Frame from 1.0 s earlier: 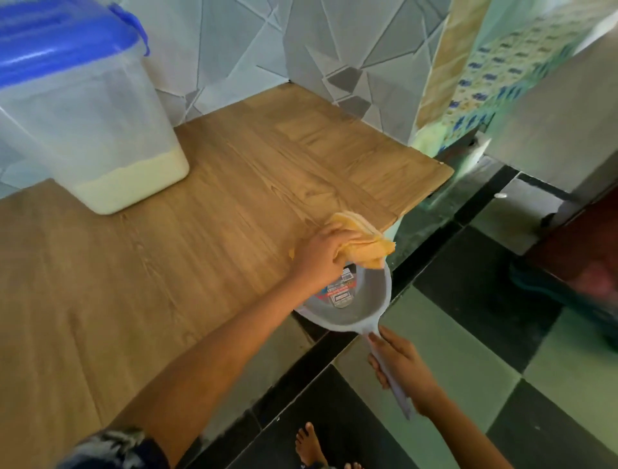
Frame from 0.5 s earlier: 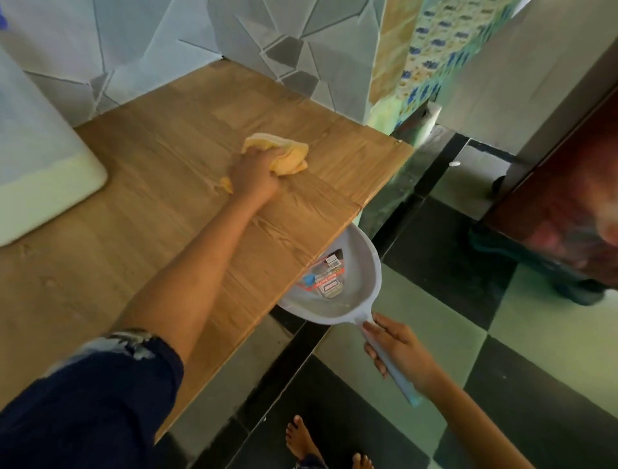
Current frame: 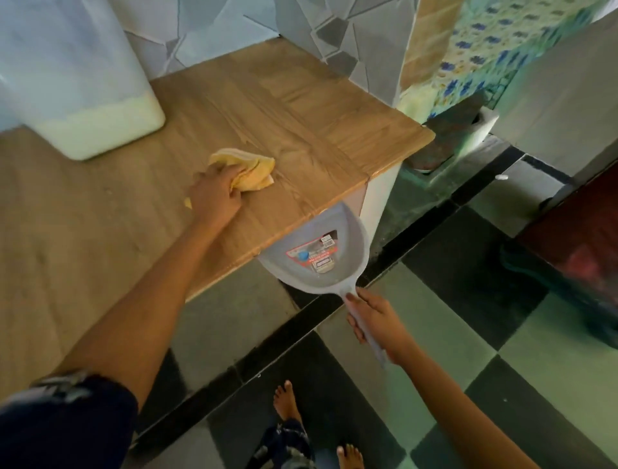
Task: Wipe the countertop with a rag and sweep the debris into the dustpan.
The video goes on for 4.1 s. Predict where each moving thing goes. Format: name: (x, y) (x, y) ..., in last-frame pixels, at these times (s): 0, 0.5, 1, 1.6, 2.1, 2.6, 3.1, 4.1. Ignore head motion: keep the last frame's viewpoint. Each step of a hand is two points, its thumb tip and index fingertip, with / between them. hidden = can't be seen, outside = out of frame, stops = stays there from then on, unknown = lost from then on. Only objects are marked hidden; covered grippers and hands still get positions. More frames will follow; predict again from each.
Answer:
yellow cloth rag: (241, 170) (194, 357) outside outside outside outside outside outside
grey plastic dustpan: (320, 255) (284, 344) outside outside outside outside outside outside
left hand: (232, 192)/(237, 168) (187, 380)/(177, 341) outside outside outside outside outside outside
right hand: (347, 294)/(337, 299) (326, 381)/(326, 395) outside outside outside outside outside outside

